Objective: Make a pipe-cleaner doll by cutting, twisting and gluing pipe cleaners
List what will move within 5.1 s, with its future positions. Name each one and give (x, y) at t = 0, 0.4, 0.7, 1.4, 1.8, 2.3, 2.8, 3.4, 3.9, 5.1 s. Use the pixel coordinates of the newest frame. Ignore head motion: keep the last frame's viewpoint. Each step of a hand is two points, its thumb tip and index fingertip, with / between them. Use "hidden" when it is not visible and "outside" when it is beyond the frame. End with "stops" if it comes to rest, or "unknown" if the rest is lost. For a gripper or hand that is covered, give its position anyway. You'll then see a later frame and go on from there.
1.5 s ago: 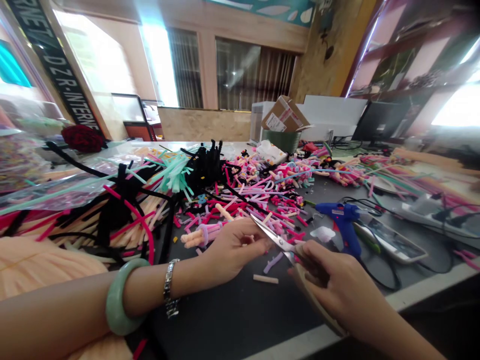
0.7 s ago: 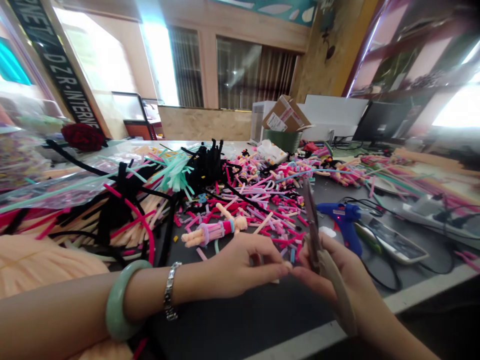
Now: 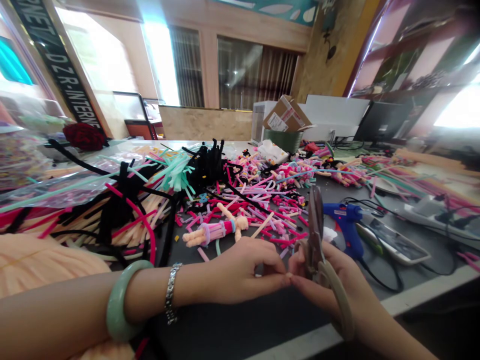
scissors with beige handles: (321, 262) (323, 266) (321, 262) (320, 270) (317, 272) (313, 260) (294, 260) (293, 263) (296, 258) (295, 259)
tiny pale pipe-cleaner snippet: (289, 276) (287, 273) (287, 271) (287, 273) (284, 272) (269, 233) (262, 224) (262, 225) (264, 223) (263, 230)
left hand: (292, 283)/(279, 289) (292, 280)/(282, 280) (290, 277)/(282, 278) (287, 278)/(284, 276) (282, 277)/(283, 276) (273, 235)/(267, 241) (265, 230)/(263, 230) (268, 232)/(265, 235) (266, 225)/(264, 229) (272, 235)/(269, 240)
right hand: (289, 277)/(298, 269) (291, 272)/(302, 266) (289, 271)/(298, 263) (294, 274)/(301, 267) (293, 272)/(299, 265) (291, 262)/(304, 258) (280, 276)/(291, 251) (277, 278)/(292, 260) (285, 264)/(305, 265) (278, 279)/(291, 253)

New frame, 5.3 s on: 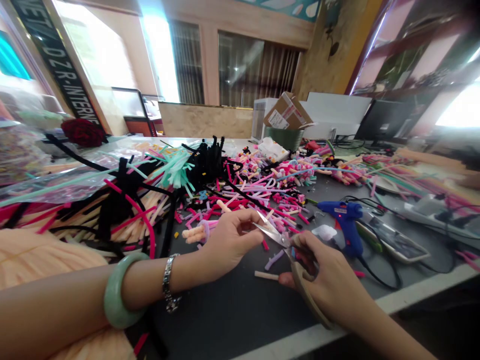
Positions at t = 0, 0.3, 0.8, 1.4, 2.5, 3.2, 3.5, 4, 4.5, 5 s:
scissors with beige handles: (295, 256) (295, 256) (297, 258) (300, 256) (299, 257) (298, 256) (300, 254) (303, 256) (298, 255) (307, 248)
left hand: (264, 236)/(267, 235) (263, 236)/(266, 235) (269, 229)/(260, 235) (272, 228)/(266, 231) (267, 238)/(266, 237) (266, 237)/(265, 239) (271, 230)/(265, 237) (274, 228)/(267, 233) (267, 237)/(267, 237) (275, 231)/(267, 235)
right hand: (278, 274)/(291, 251) (280, 275)/(293, 254) (286, 266)/(311, 270) (283, 271)/(297, 249) (284, 271)/(300, 258) (289, 268)/(302, 260) (291, 261)/(309, 264) (288, 266)/(301, 247) (286, 269)/(298, 253) (293, 254)/(311, 255)

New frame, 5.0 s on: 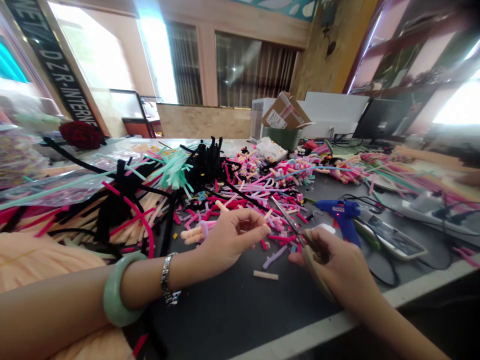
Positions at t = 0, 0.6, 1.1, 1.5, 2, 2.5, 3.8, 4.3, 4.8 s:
scissors with beige handles: (305, 247) (297, 254) (296, 256) (296, 256) (295, 254) (294, 255) (286, 246) stops
tiny pale pipe-cleaner snippet: (267, 226) (263, 222) (262, 223) (261, 223) (260, 222) (261, 225) (238, 180) (229, 201) hidden
left hand: (272, 230)/(265, 235) (266, 226)/(262, 224) (264, 229)/(263, 229) (264, 232)/(263, 232) (265, 231)/(264, 230) (268, 232)/(266, 234) (241, 187)/(237, 190) (226, 206)/(225, 207) (218, 240)/(223, 245)
right hand: (291, 253)/(309, 254) (283, 268)/(296, 246) (279, 271)/(294, 252) (281, 268)/(295, 252) (282, 266)/(295, 250) (283, 265)/(295, 249) (296, 247)/(291, 238) unknown

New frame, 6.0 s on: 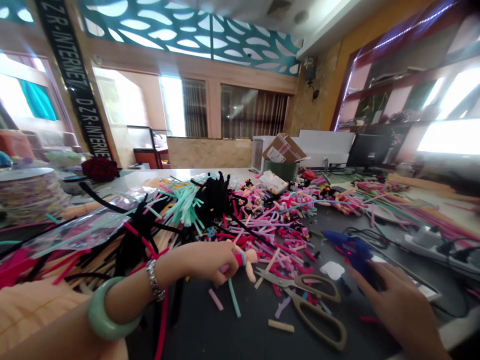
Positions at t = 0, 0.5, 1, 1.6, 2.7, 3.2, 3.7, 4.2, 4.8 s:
pipe-cleaner doll in pink dress: (237, 260) (246, 240) (253, 238) (264, 255) (248, 230) stops
blue hot glue gun: (355, 252) (352, 248) (336, 242) (316, 220) (314, 225) (300, 242) stops
left hand: (220, 277)/(222, 281) (235, 257)/(236, 262) (249, 256)/(246, 257) (256, 274)/(250, 272) (249, 245)/(243, 249) stops
right hand: (352, 269)/(361, 264) (349, 266)/(356, 267) (323, 255)/(321, 255) (292, 240)/(308, 249) (301, 241)/(303, 244) (297, 257)/(298, 245) stops

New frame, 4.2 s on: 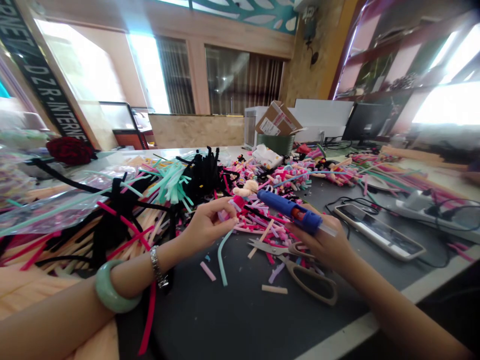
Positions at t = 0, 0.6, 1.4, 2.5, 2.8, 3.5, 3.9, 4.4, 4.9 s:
right hand: (287, 225)/(288, 216) (288, 224)/(289, 216) (288, 224)/(294, 225) (288, 226)/(296, 224) (289, 225)/(295, 223) (291, 224)/(296, 221) (292, 223)/(297, 222) stops

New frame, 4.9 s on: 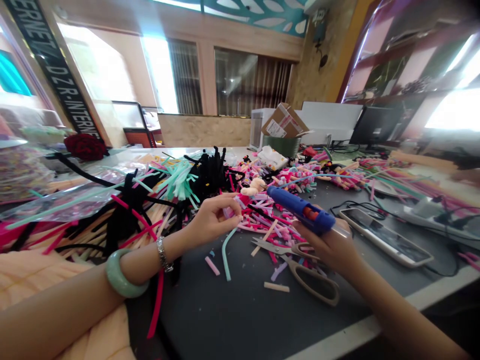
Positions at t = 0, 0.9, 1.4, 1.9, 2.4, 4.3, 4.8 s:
blue hot glue gun: (301, 209) (299, 210) (303, 209) (304, 207) (302, 208) (337, 201) (338, 205)
right hand: (295, 223)/(303, 225) (293, 226)/(301, 233) (295, 223)/(299, 229) (295, 223)/(304, 234) (294, 223)/(301, 233) (329, 210)/(337, 207) (333, 219)/(352, 230)

